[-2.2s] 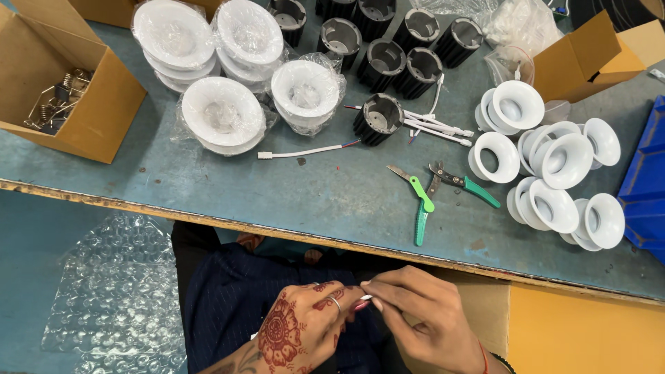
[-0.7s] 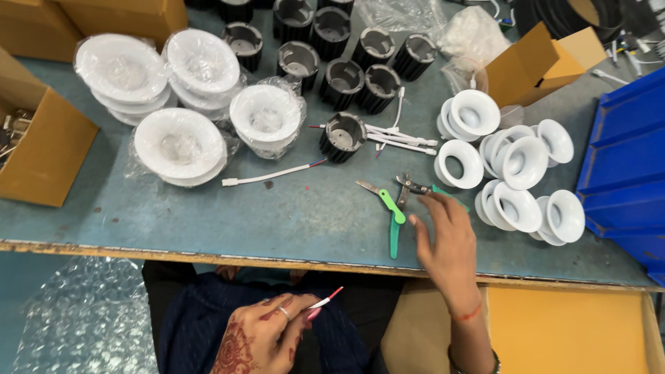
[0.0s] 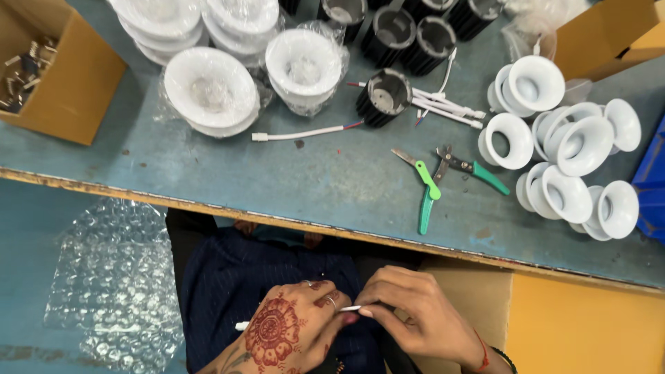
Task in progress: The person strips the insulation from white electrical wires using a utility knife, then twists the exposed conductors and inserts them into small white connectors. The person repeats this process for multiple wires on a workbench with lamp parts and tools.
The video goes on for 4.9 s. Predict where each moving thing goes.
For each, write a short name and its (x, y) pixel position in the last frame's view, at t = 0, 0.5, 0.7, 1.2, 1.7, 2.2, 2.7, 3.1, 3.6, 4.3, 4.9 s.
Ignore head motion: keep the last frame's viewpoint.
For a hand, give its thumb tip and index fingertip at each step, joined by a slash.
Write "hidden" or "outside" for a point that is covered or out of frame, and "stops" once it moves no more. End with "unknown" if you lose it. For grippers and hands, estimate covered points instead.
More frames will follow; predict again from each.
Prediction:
white wire with connector: (345, 310) (295, 369) (298, 364) (303, 334) (351, 281) (364, 280) (364, 287) (368, 293) (369, 294) (369, 277) (365, 280)
left hand: (341, 322)/(344, 308) (332, 359)/(338, 350) (334, 367)/(340, 364) (324, 351)/(340, 336) (342, 289)/(356, 282) (333, 303)/(365, 274) (353, 284)/(356, 277) (359, 288)/(366, 280) (364, 290)/(368, 285) (363, 287)/(362, 282) (354, 291)/(373, 280)
right hand: (366, 313)/(364, 306) outside/(366, 373) outside/(368, 373) (365, 339)/(359, 338) (388, 278)/(398, 258) (360, 285)/(369, 262) (367, 287)/(372, 277) (366, 296)/(371, 283) (368, 295)/(376, 289) (378, 272)/(379, 258) (375, 269)/(382, 260)

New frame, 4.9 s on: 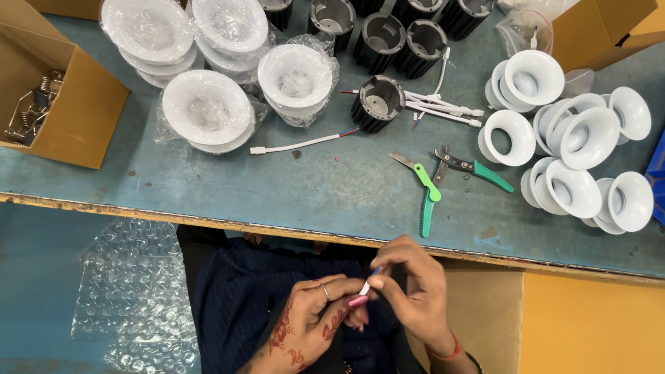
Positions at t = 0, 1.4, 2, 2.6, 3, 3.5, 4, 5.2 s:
white wire with connector: (364, 290) (373, 307) (354, 294) (349, 304) (167, 282) (339, 192) (362, 175) (363, 211)
left hand: (354, 301)/(372, 289) (351, 296)/(327, 283) (340, 302)/(345, 286) (331, 318)/(339, 301) (234, 264)/(233, 265) (346, 171)/(348, 165) (357, 179)/(363, 174) (353, 163)/(357, 161)
right hand: (373, 278)/(379, 269) (365, 305)/(369, 295) (370, 298)/(373, 283) (365, 310)/(360, 296) (455, 260)/(446, 254) (392, 179)/(396, 158) (376, 173)/(373, 167) (375, 173)/(371, 168)

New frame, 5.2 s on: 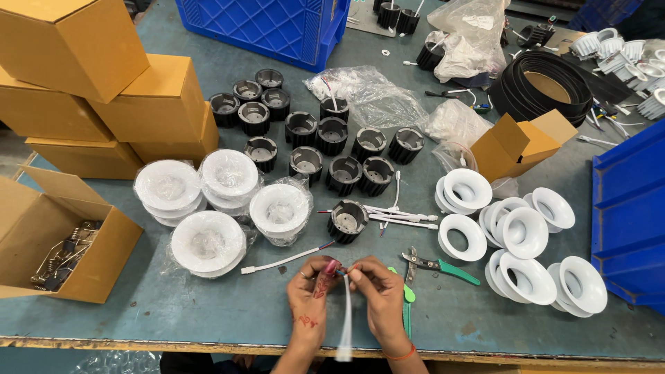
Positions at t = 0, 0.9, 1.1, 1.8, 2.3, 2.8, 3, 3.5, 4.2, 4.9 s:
white wire with connector: (347, 312) (339, 304) (341, 300) (347, 311) (336, 293) (336, 299) (341, 278) (340, 280) (335, 327) (332, 334)
white wire with connector: (288, 260) (288, 260) (288, 260) (288, 260) (328, 265) (338, 270) (339, 271) (336, 279) (331, 326) (327, 332)
left hand: (333, 268)/(337, 266) (346, 271)/(346, 268) (348, 273)/(348, 268) (321, 266)/(317, 256) (325, 263)/(328, 256) (342, 276)/(342, 259) (340, 279)/(343, 263) (337, 287)/(344, 285) (343, 298)/(350, 301) (345, 307)/(351, 304)
right hand: (352, 274)/(349, 271) (362, 269)/(358, 266) (361, 271)/(358, 266) (369, 266)/(364, 265) (360, 267)/(358, 258) (354, 271)/(355, 258) (352, 271)/(352, 259) (348, 278)/(346, 263) (349, 281)/(350, 272) (356, 273)/(353, 272)

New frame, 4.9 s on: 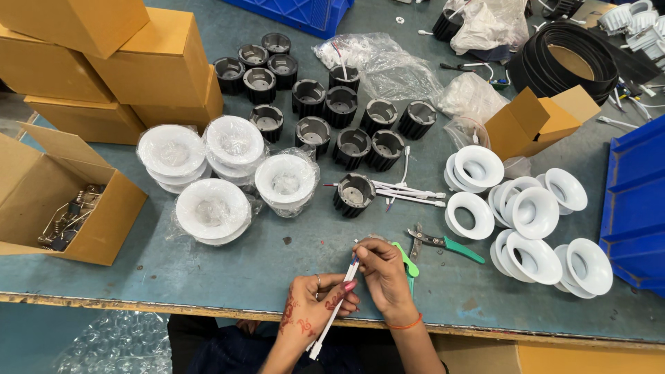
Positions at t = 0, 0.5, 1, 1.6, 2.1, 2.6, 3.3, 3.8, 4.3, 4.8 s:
white wire with connector: (336, 309) (341, 304) (350, 280) (347, 278) (303, 301) (302, 300) (311, 301) (317, 276) (328, 287) (321, 288)
white wire with connector: (332, 306) (337, 302) (346, 277) (342, 276) (298, 298) (298, 297) (307, 298) (305, 273) (309, 238) (305, 243)
left hand: (350, 283)/(355, 280) (346, 274)/(361, 278) (314, 300)/(331, 297) (320, 309)/(327, 298) (277, 333)/(284, 326) (274, 338)/(281, 325) (287, 337)/(292, 322) (276, 304)/(284, 289) (284, 266)/(281, 248) (317, 287)/(319, 269)
right hand: (362, 251)/(359, 249) (362, 249)/(359, 247) (387, 235)/(384, 230) (381, 237)/(380, 232) (364, 242)/(362, 233) (361, 244)/(357, 236) (330, 274)/(331, 274) (346, 260)/(342, 263) (344, 265)/(341, 267) (324, 292)/(323, 293)

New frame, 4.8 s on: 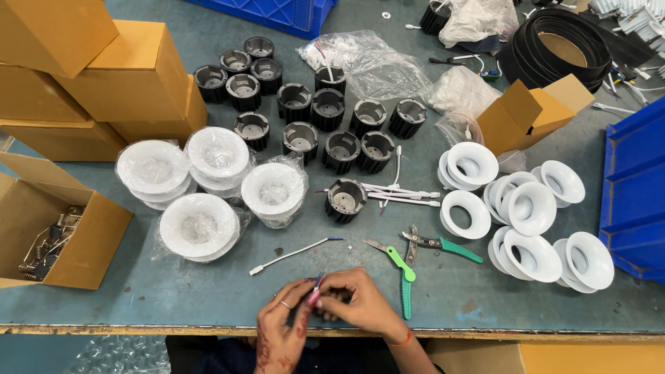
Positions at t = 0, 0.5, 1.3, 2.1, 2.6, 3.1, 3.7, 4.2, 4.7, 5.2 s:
white wire with connector: (314, 298) (300, 325) (320, 311) (328, 311) stops
green utility knife: (395, 257) (383, 254) (378, 302) (356, 313) (352, 308) (352, 300) (346, 294) stops
left hand: (310, 297)/(311, 279) (312, 287)/(316, 281) (340, 307)/(350, 291) (342, 300)/(344, 291) (342, 302)/(345, 290) (343, 301)/(345, 289) (344, 299)/(345, 285) (342, 299)/(346, 284) (348, 296)/(346, 288) (340, 300)/(343, 284)
right hand: (317, 302)/(316, 303) (390, 254)/(397, 244) (386, 293)/(386, 282) (365, 304)/(366, 295) (364, 303)/(364, 296) stops

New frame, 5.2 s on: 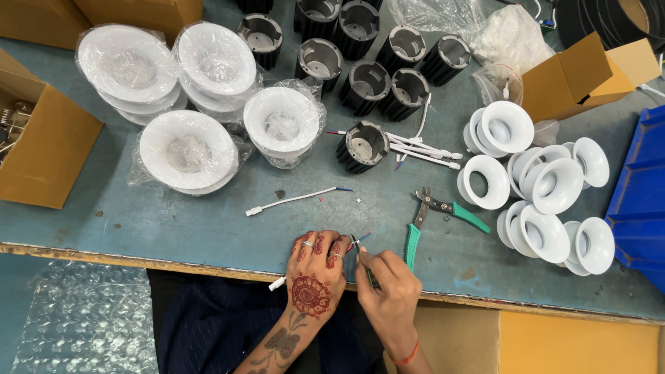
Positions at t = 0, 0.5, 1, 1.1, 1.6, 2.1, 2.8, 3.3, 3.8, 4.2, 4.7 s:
green utility knife: (367, 267) (363, 266) (361, 263) (359, 259) (359, 261) (363, 266) (359, 261) (359, 261) (356, 254) (358, 256) (355, 252)
right hand: (361, 260)/(363, 255) (359, 259)/(360, 253) (356, 256)/(359, 251) (356, 254)/(358, 248) (357, 256)/(359, 250) (359, 261)/(361, 253) (356, 258)/(358, 251) (355, 260)/(357, 251) (353, 253)/(354, 245) (354, 255)/(355, 248) (353, 252)/(353, 242)

